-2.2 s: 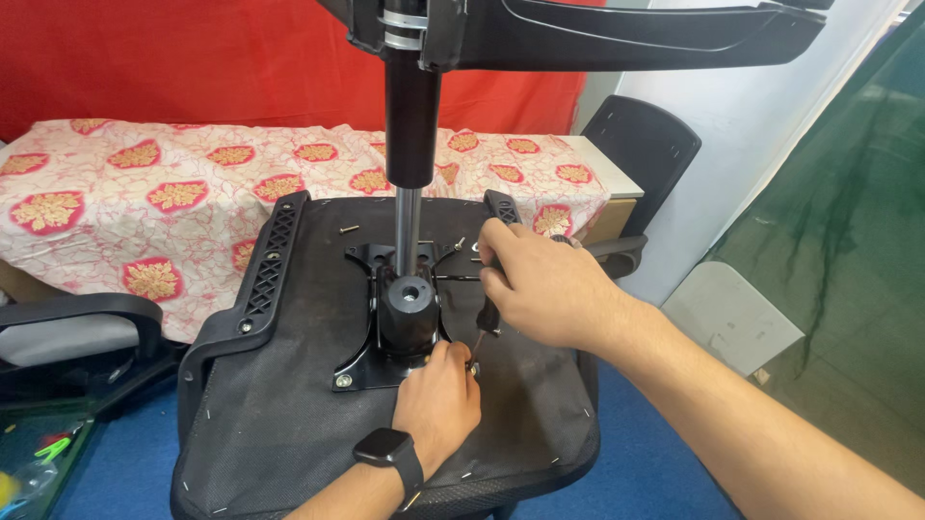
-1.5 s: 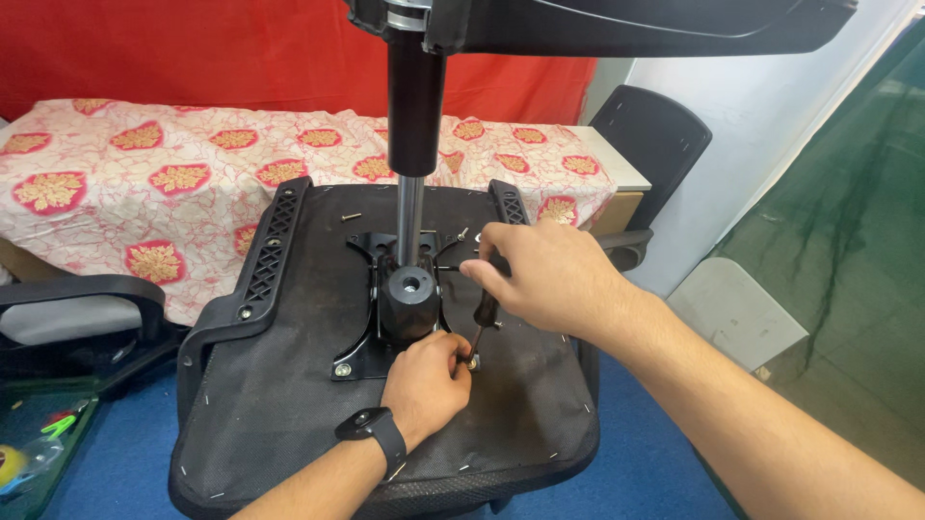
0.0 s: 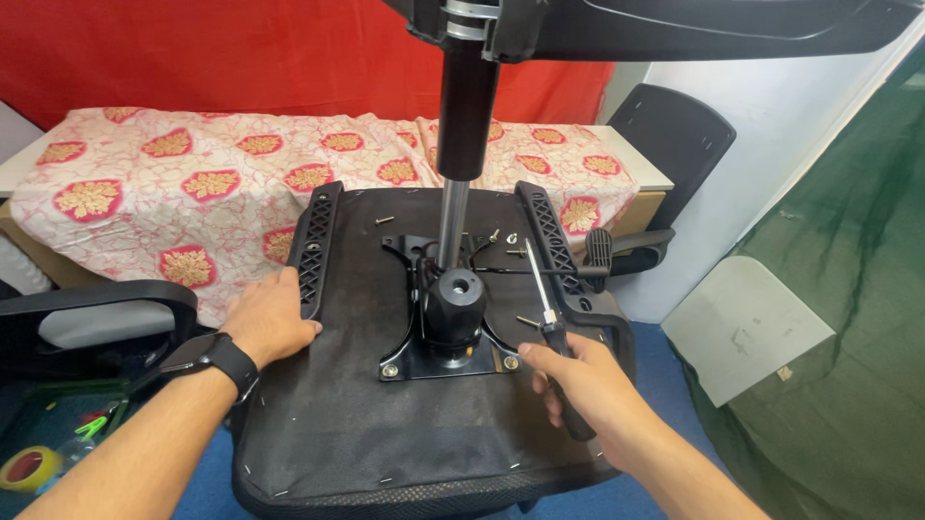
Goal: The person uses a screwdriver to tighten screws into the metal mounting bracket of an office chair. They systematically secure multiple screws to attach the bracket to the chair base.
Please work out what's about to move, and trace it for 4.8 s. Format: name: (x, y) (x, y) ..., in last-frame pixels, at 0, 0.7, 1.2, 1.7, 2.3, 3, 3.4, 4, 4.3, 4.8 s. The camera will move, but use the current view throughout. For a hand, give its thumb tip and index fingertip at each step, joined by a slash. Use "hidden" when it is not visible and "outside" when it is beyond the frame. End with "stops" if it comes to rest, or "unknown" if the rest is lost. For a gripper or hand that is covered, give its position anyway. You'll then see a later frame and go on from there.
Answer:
black-handled screwdriver: (554, 332) (538, 340) (533, 386) (560, 410) (518, 350) (478, 311) (467, 314) (478, 291) (460, 278) (442, 290)
black office chair with metal mounting bracket: (434, 329) (443, 327) (459, 306) (475, 302) (472, 284) stops
small silver screw with washer: (512, 238) (512, 238) (512, 238) (512, 238) (512, 238) (512, 238) (492, 255) (461, 282) (444, 297) (421, 311)
left hand: (316, 327)/(287, 285) (342, 358)/(300, 300) (433, 384)/(373, 340) (477, 399)/(454, 373) (435, 300)/(434, 306) (402, 224)/(393, 206) (407, 217)/(405, 219) (442, 255)/(443, 268) (442, 288)/(451, 298) (412, 310)/(421, 319)
right hand: (526, 350)/(532, 367) (504, 359)/(509, 368) (512, 418)/(515, 426) (546, 442)/(547, 452) (502, 376)/(505, 387) (462, 329)/(467, 338) (456, 335)/(460, 344) (462, 317)/(467, 313) (437, 304)/(448, 293) (416, 316)/(426, 317)

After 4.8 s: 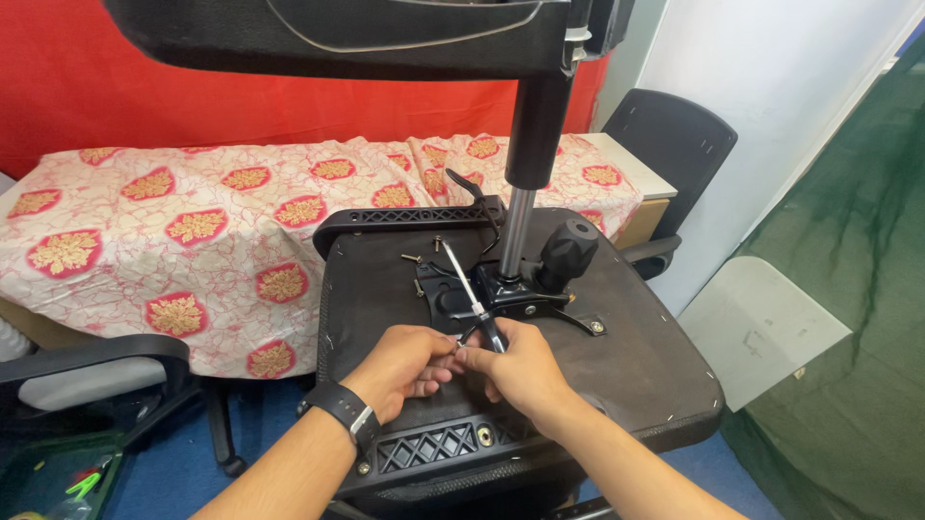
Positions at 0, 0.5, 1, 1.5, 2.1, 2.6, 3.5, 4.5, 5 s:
black-handled screwdriver: (484, 322) (471, 308) (465, 308) (456, 307) (462, 317) (499, 278) (487, 280) (483, 279) (473, 284)
small silver screw with washer: (460, 344) (421, 338) (404, 332) (420, 336) (449, 352) (456, 349) (467, 343) (458, 341) (457, 341)
left hand: (450, 343)/(459, 352) (427, 338)/(440, 336) (425, 353)/(434, 345) (436, 342)/(433, 342) (444, 345)/(434, 349) (454, 355)/(443, 340) (451, 346)/(453, 334) (448, 346)/(451, 340) (451, 355)/(453, 339)
right hand: (459, 352)/(469, 352) (451, 342)/(451, 343) (448, 338)/(446, 341) (445, 339)/(455, 345) (447, 347)/(467, 350) (506, 291)/(503, 267) (481, 266)/(487, 235) (479, 266)/(488, 237) (475, 256)/(481, 230)

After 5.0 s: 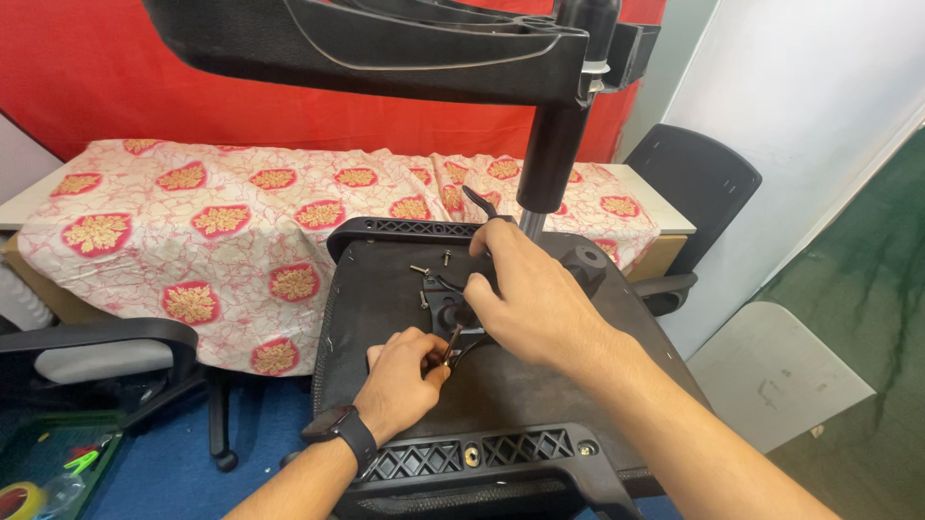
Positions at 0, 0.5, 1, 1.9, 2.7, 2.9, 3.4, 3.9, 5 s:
black-handled screwdriver: (468, 306) (467, 308) (467, 308) (467, 312) (463, 318) (464, 316) (463, 315) (458, 306) (448, 309)
right hand: (472, 279)/(481, 253) (466, 277)/(479, 255) (466, 264)/(478, 253) (464, 263)/(471, 254) (460, 273)/(479, 277) (456, 267)/(462, 257) (454, 272)/(441, 256) (477, 247)/(451, 253) (464, 255)/(434, 258)

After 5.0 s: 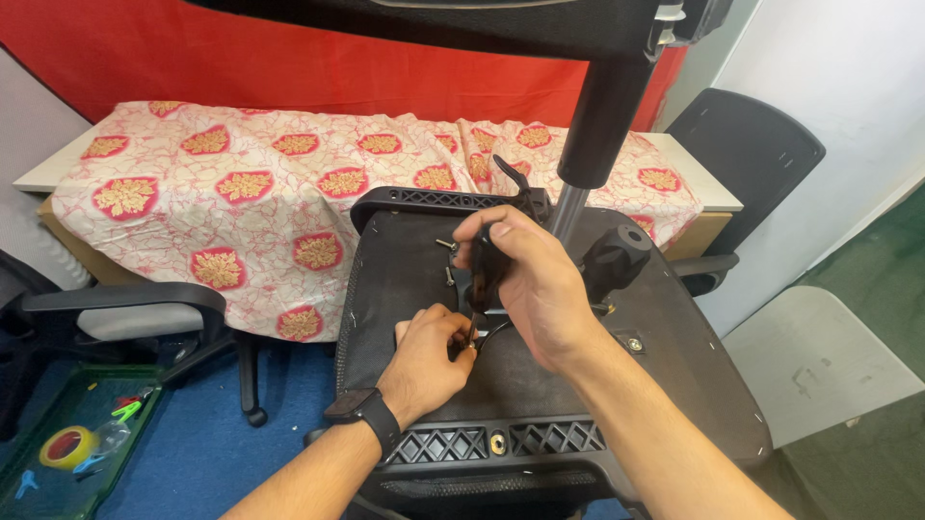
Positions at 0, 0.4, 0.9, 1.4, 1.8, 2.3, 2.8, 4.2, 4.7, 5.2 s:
right hand: (501, 231)/(467, 233) (499, 230)/(465, 237) (499, 228)/(492, 232) (480, 228)/(478, 231) (501, 219)/(464, 236) (493, 227)/(457, 239) (475, 242)/(442, 249) (485, 231)/(480, 242) (490, 236)/(477, 243) (510, 228)/(472, 245)

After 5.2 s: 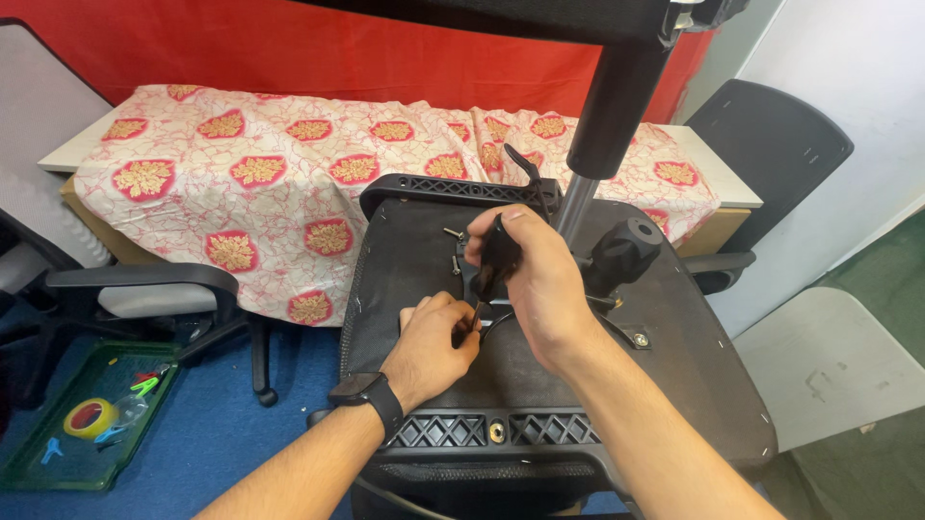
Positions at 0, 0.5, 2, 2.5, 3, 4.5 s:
right hand: (515, 213)/(476, 228) (511, 194)/(482, 210) (482, 212)/(504, 188) (488, 207)/(502, 201) (494, 215)/(504, 214) (480, 225)/(501, 230)

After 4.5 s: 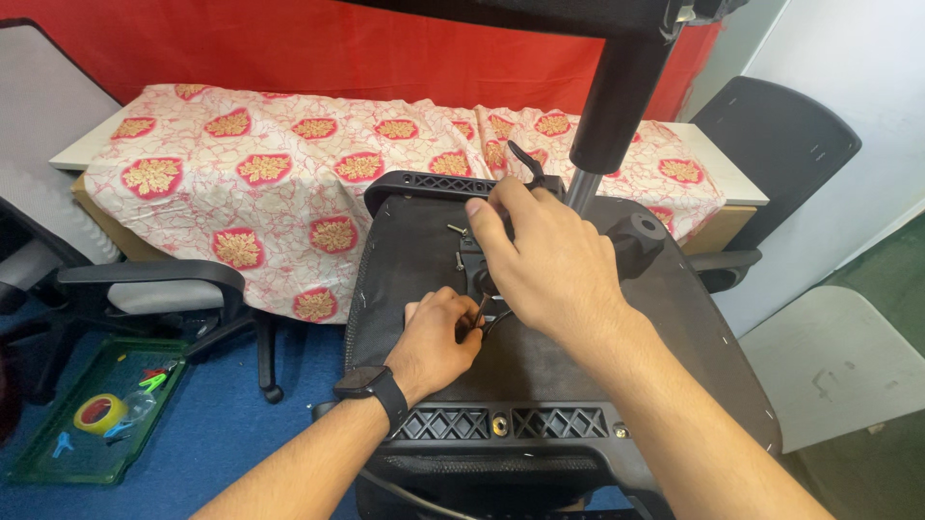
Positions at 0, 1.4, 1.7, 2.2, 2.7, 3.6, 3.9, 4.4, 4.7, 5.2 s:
right hand: (480, 216)/(501, 221) (504, 216)/(511, 225) (503, 218)/(525, 233) (497, 220)/(526, 224) (489, 224)/(522, 228) (495, 236)/(505, 233) (482, 231)/(508, 232) (494, 242)/(509, 222) (489, 244)/(515, 227) (498, 226)/(537, 220)

